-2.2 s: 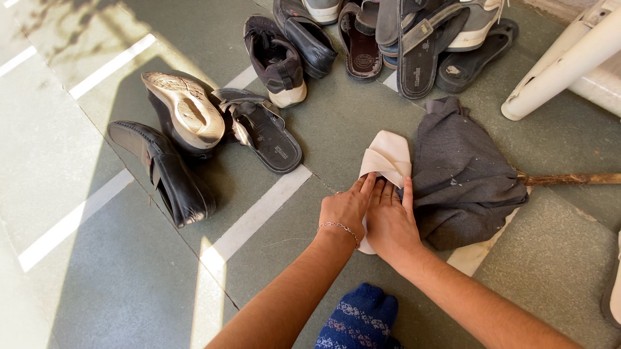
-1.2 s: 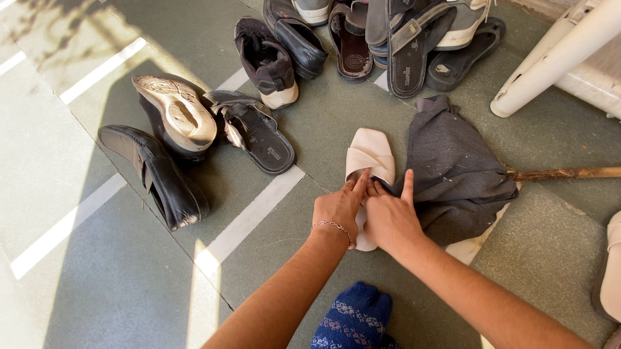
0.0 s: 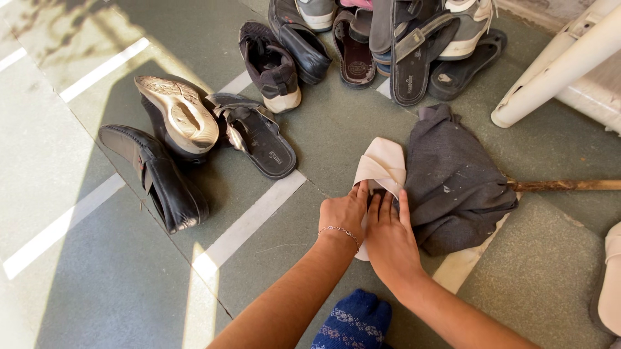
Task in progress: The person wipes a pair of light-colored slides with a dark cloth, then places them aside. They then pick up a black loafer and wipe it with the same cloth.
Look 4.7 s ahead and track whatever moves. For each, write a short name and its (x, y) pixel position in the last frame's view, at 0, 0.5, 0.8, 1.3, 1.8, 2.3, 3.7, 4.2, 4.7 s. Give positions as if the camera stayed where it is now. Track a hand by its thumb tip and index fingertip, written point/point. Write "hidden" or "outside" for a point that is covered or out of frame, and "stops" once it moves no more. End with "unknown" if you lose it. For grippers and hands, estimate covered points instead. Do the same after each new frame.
cream cross-strap slide: (378, 190) (380, 200) (377, 201) (369, 203) (366, 203) (364, 205) (365, 206) (366, 205) (365, 213)
left hand: (350, 228)/(360, 177) (348, 237)/(376, 189) (332, 242)/(377, 204) (353, 229)/(363, 194) (345, 224)/(366, 194) (346, 227)/(365, 197) (344, 230)/(368, 199) (341, 222)/(361, 192) (357, 233)/(336, 194)
right hand: (376, 225)/(377, 193) (426, 225)/(413, 204) (401, 178)/(406, 156) (376, 235)/(388, 198) (379, 241)/(391, 192) (391, 243)/(378, 201) (401, 213)/(391, 191) (408, 223)/(398, 200) (401, 220)/(409, 194)

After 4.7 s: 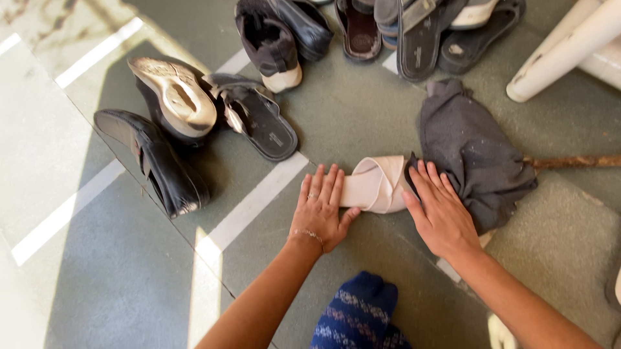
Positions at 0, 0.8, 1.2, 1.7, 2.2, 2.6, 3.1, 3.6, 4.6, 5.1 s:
dark grey cloth: (472, 157) (467, 149) (468, 152) (471, 149) (473, 147) (475, 143) (474, 148) (474, 146) (474, 146) (472, 150)
left hand: (361, 208)/(338, 169) (362, 209)/(338, 168) (364, 213)/(337, 166) (366, 215)/(340, 166) (368, 216)/(340, 165) (368, 222)/(341, 167) (366, 222)/(341, 168) (366, 224)/(342, 167) (357, 210)/(342, 167) (353, 207)/(342, 167)
right hand: (407, 194)/(415, 167) (398, 192)/(417, 160) (402, 193)/(400, 177) (434, 189)/(420, 175) (414, 189)/(404, 181) (427, 169)/(423, 163) (420, 192)/(408, 178) (434, 184)/(424, 173) (442, 178)/(433, 167) (407, 196)/(401, 190)

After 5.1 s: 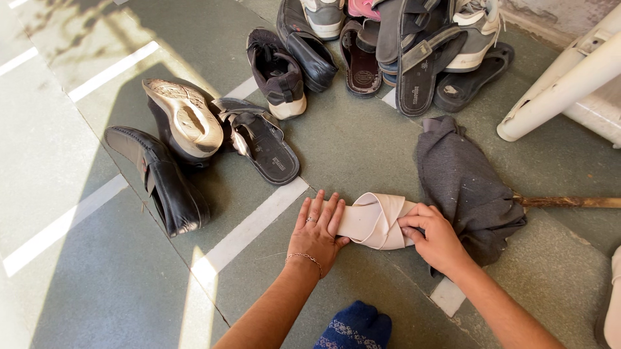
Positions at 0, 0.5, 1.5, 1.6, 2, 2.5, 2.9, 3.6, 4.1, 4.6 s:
right hand: (405, 230)/(400, 225) (416, 239)/(405, 238) (445, 213)/(443, 203) (421, 221)/(422, 210) (403, 230)/(402, 222) (398, 213)/(404, 207) (407, 211)/(414, 204) (411, 239)/(414, 225) (428, 218)/(431, 209) (418, 230)/(421, 221)

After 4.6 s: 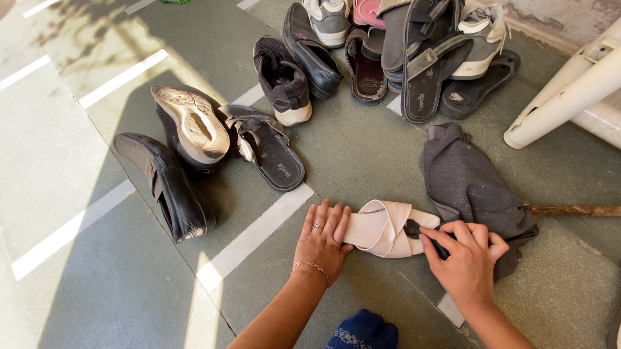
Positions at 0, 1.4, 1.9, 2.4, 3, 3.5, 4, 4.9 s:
right hand: (421, 239)/(425, 230) (425, 232)/(427, 224) (423, 235)/(426, 226) (430, 252)/(413, 227) (448, 253)/(419, 216) (440, 265)/(413, 229) (443, 252)/(419, 219) (445, 253)/(417, 216)

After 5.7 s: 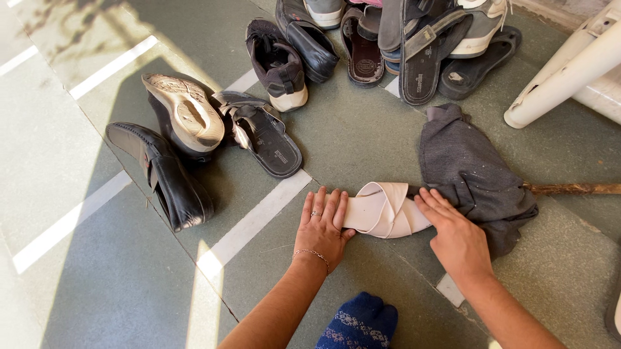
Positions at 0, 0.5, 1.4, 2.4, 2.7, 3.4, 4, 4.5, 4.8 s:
cream cross-strap slide: (375, 210) (366, 203) (362, 195) (372, 210) stops
dark grey cloth: (475, 178) (472, 177) (455, 192) (461, 189) (462, 191) (463, 193) (466, 189) (466, 189) (458, 195)
left hand: (357, 230)/(343, 192) (366, 238)/(336, 207) (345, 213)/(338, 160) (322, 217)/(359, 170) (320, 206)/(358, 171) (321, 203)/(357, 172) stops
right hand: (447, 231)/(419, 197) (453, 200)/(456, 178) (362, 235)/(355, 198) (379, 234)/(361, 218) (380, 240)/(356, 211) (384, 250)/(361, 214) (411, 238)/(394, 228) (409, 226)/(398, 215) (382, 257)/(373, 248)

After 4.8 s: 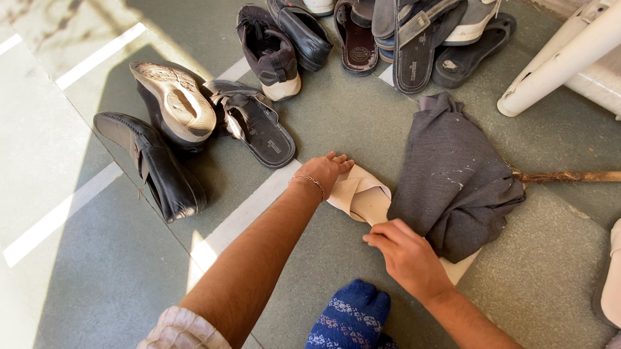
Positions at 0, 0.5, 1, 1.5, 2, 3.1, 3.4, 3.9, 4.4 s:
cream cross-strap slide: (369, 203) (376, 197) (377, 194) (378, 193) (379, 192) (380, 194) (378, 194) (381, 192) (384, 190)
dark grey cloth: (454, 180) (464, 172) (462, 169) (464, 171) (464, 170) (477, 173) stops
left hand: (314, 191)/(353, 161) (318, 207)/(349, 163) (326, 187)/(345, 163) (328, 186)/(345, 163) (330, 181)/(342, 164) (327, 185)/(342, 165) (328, 183)/(342, 164) (326, 192)/(334, 175) (342, 181)/(344, 166)
right hand: (377, 244)/(369, 235) (395, 208)/(392, 200) (388, 199)/(384, 193) (389, 205)/(380, 194) (392, 210)/(384, 200) (377, 222)/(392, 178) (379, 229)/(395, 187) (400, 215)/(415, 181) (413, 203)/(423, 183)

